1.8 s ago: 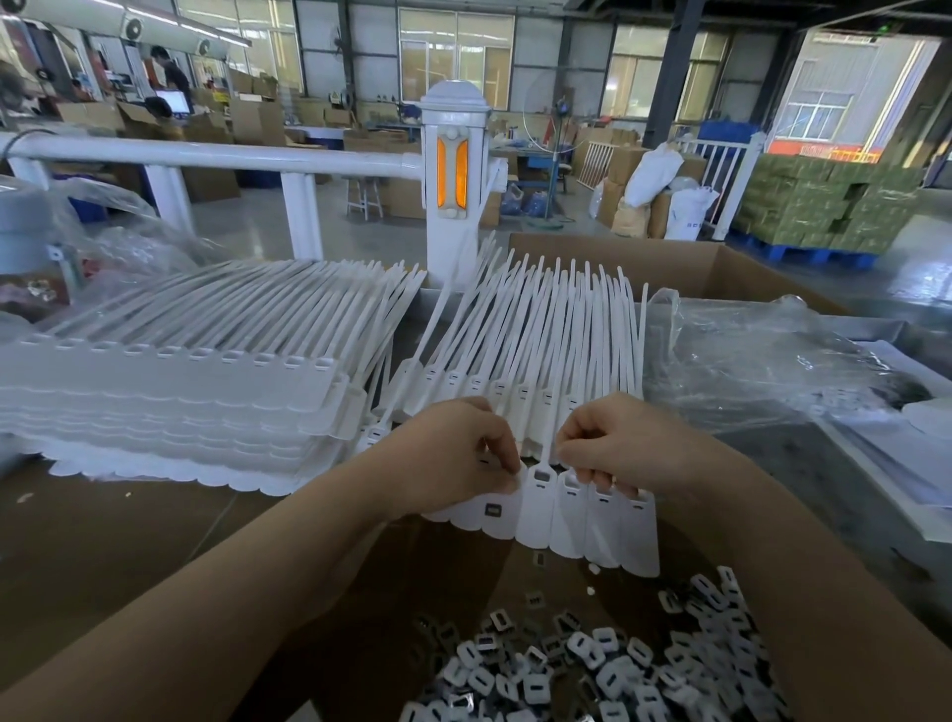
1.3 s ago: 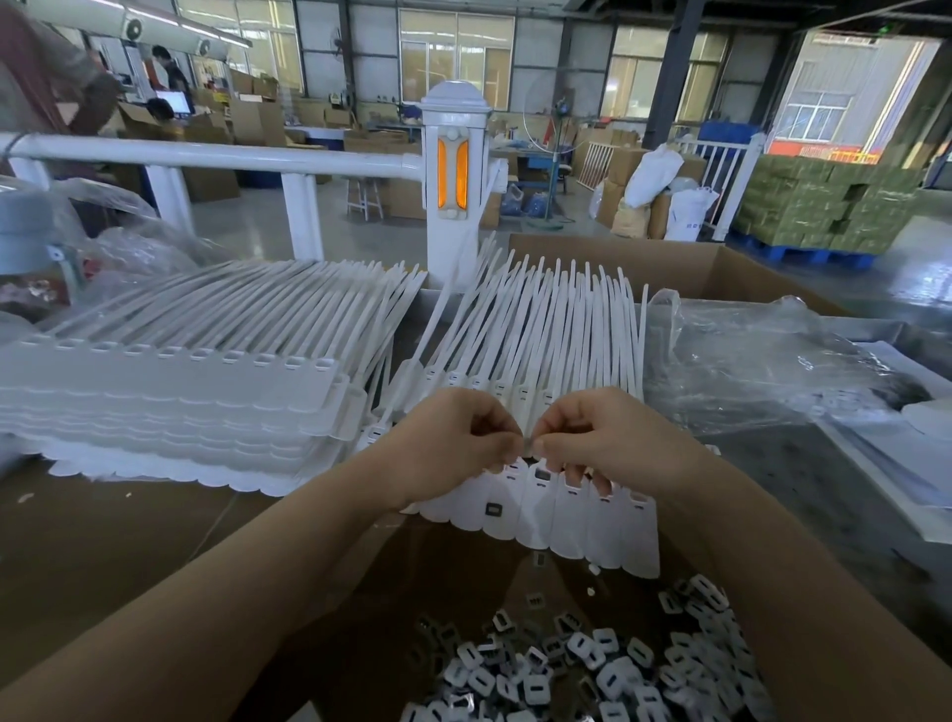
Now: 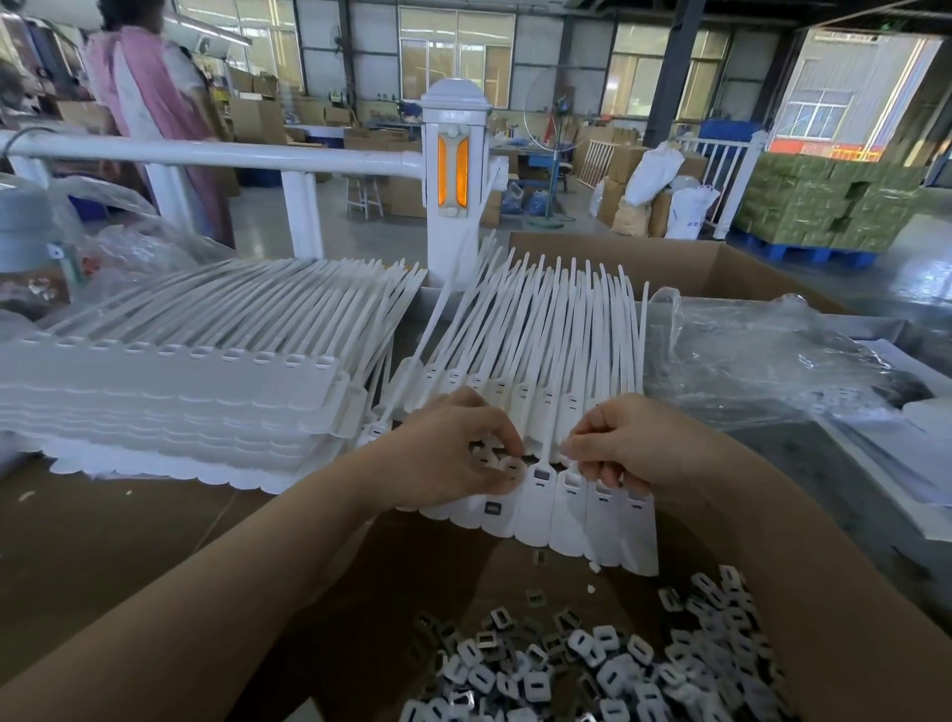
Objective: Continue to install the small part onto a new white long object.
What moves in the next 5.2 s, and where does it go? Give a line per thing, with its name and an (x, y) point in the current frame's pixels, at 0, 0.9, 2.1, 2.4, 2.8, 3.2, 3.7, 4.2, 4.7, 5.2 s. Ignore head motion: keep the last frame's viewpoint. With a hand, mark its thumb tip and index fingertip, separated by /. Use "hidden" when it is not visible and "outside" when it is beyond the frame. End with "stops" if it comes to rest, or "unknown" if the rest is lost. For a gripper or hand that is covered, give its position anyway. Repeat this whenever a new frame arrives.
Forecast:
small metal clip: (510, 464) (567, 478) (578, 477) (578, 477) hidden hidden hidden hidden hidden hidden
small metal clip: hidden hidden hidden (596, 571) (585, 482) (602, 452) (615, 456) (614, 468) (608, 484) (605, 488)
left hand: (517, 480)/(526, 455) (507, 475)/(511, 450) outside (589, 548)/(584, 553) (582, 467)/(578, 476) (605, 451)/(596, 449) (607, 459)/(611, 445) (610, 466)/(610, 471) (611, 478)/(591, 473) (607, 484)/(605, 478)
right hand: (559, 447)/(566, 464) (571, 483)/(586, 494) (590, 379)/(598, 389) (622, 377)/(624, 385) (618, 385)/(622, 398) stops

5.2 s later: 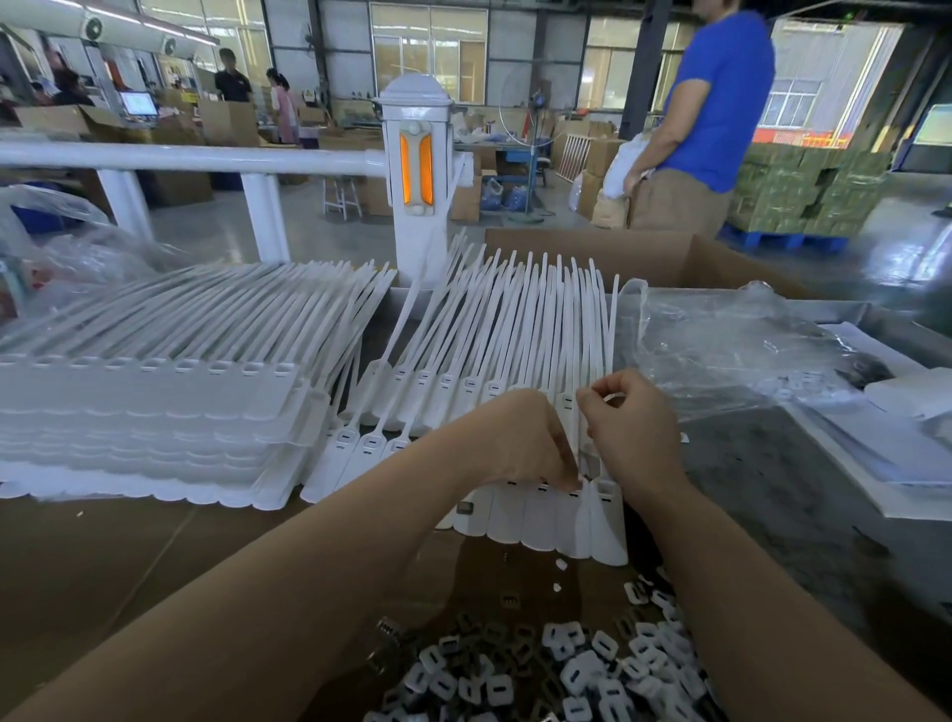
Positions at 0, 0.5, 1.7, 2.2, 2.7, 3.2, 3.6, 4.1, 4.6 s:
small metal clip: hidden hidden (526, 608) (575, 472) (610, 478) (610, 484) stops
left hand: (577, 479)/(575, 473) (487, 508)/(492, 488) (527, 598)/(519, 581) (575, 468)/(574, 472) (612, 469)/(596, 480) (611, 474)/(609, 475) (595, 473)/(617, 476) (582, 652)/(609, 619) (579, 625)/(581, 607)
right hand: (581, 383)/(587, 391) (583, 383)/(588, 394) (584, 385)/(588, 391) (594, 378)/(595, 383) (607, 379)/(607, 382) stops

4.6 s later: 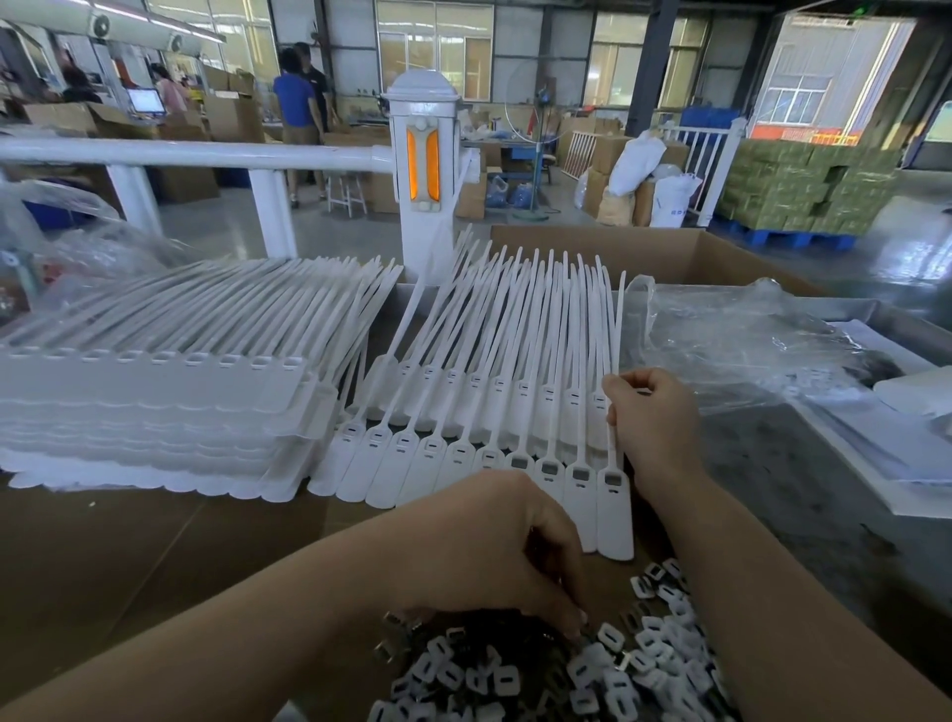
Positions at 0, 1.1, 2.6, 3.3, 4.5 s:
small white plastic cap: (582, 618) (515, 437) (512, 465) hidden hidden
small white plastic cap: hidden (530, 602) (530, 602) (535, 604) (537, 452)
left hand: (587, 616)/(589, 599) (510, 423)/(507, 428) (515, 457)/(501, 447) (539, 597)/(553, 590) (541, 436)/(531, 444)
right hand: (610, 373)/(611, 377) (518, 417)/(517, 423) (525, 422)/(518, 424) (530, 418)/(522, 423) (545, 407)/(534, 406)

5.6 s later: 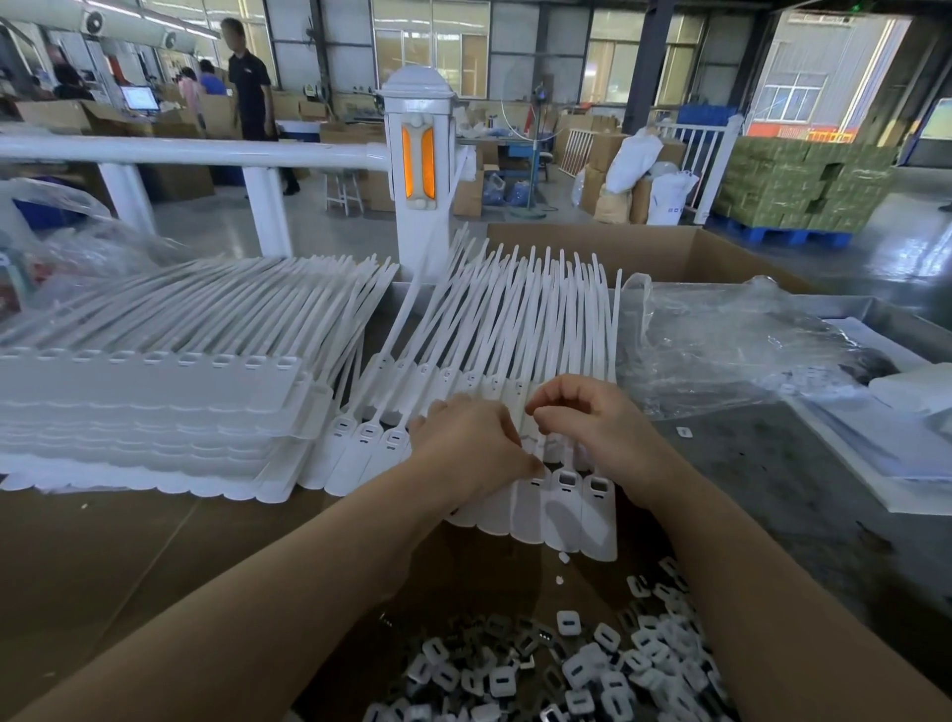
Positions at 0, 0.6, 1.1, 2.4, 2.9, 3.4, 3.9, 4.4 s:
small white plastic cap: (568, 622) (568, 622) (588, 604) (564, 448) (572, 473) stops
left hand: (548, 459)/(513, 447) (558, 552)/(568, 536) (584, 587)/(593, 582) (562, 437)/(557, 447) (576, 454)/(566, 462) (578, 457)/(587, 457) (563, 446)/(574, 439) (569, 444)/(569, 454)
right hand: (535, 410)/(526, 410) (536, 411)/(525, 409) (539, 409)/(530, 412) (551, 396)/(537, 400) (547, 400)/(535, 405) (546, 399)/(534, 405) stops

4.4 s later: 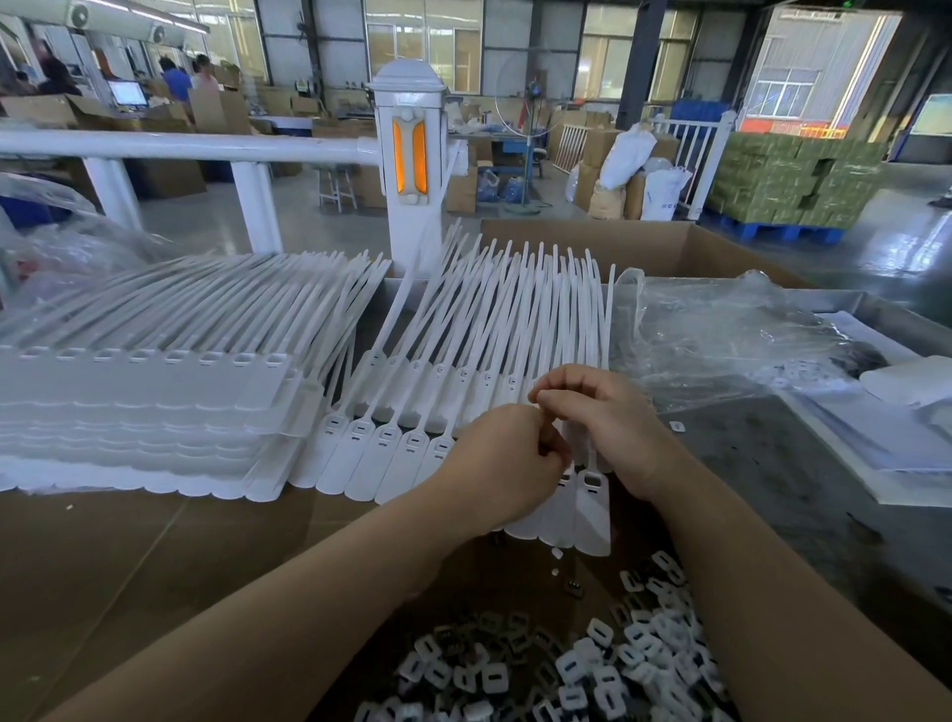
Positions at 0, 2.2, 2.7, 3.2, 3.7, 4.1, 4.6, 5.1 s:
small white plastic cap: hidden (612, 601) (575, 441) (585, 454) (585, 477) stops
left hand: (560, 442)/(559, 452) (607, 585)/(614, 578) (572, 435)/(576, 435) (578, 451)/(583, 454) (574, 467)/(567, 467) (604, 459)/(587, 455) (591, 451)/(591, 463) (590, 466)/(587, 462)
right hand: (539, 390)/(526, 399) (541, 392)/(526, 397) (553, 379)/(541, 382) (552, 377)/(541, 381) (549, 381)/(539, 385) (551, 381)/(537, 385) (548, 379)/(538, 388) (558, 376)/(542, 382)

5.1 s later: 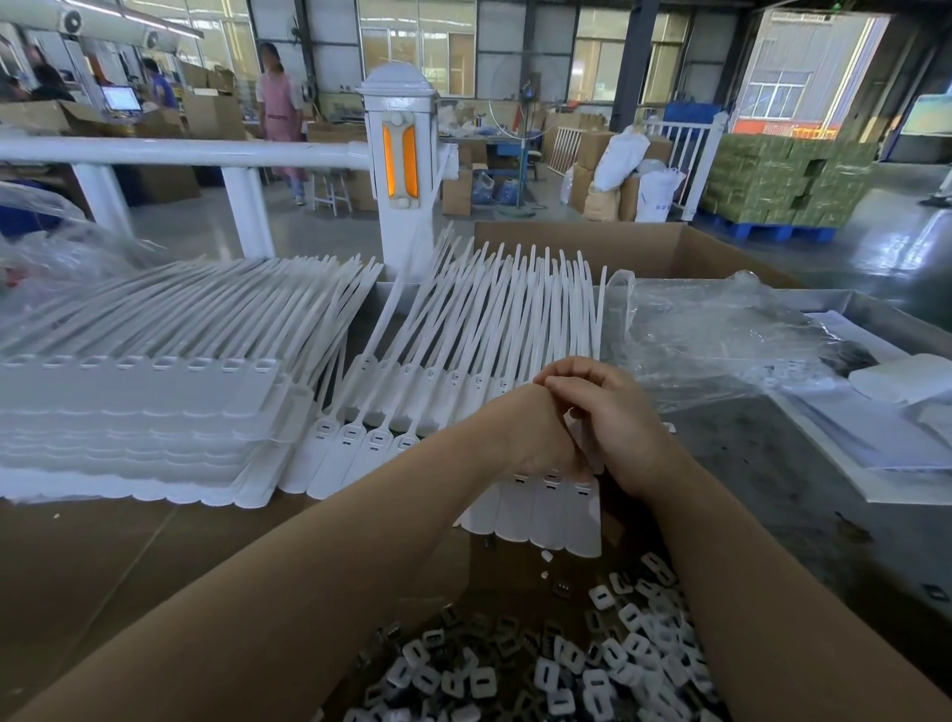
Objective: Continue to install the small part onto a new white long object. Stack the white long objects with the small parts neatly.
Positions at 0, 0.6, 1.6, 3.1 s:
strip of white plastic seal ties: (449, 439) (449, 439) (454, 440) (455, 383)
left hand: (582, 468)/(578, 464) (589, 464)/(593, 448) (448, 513)/(466, 431) (446, 402)/(429, 382)
right hand: (549, 379)/(533, 384) (549, 373)/(537, 377) (585, 392)/(606, 405) (586, 368)/(607, 326)

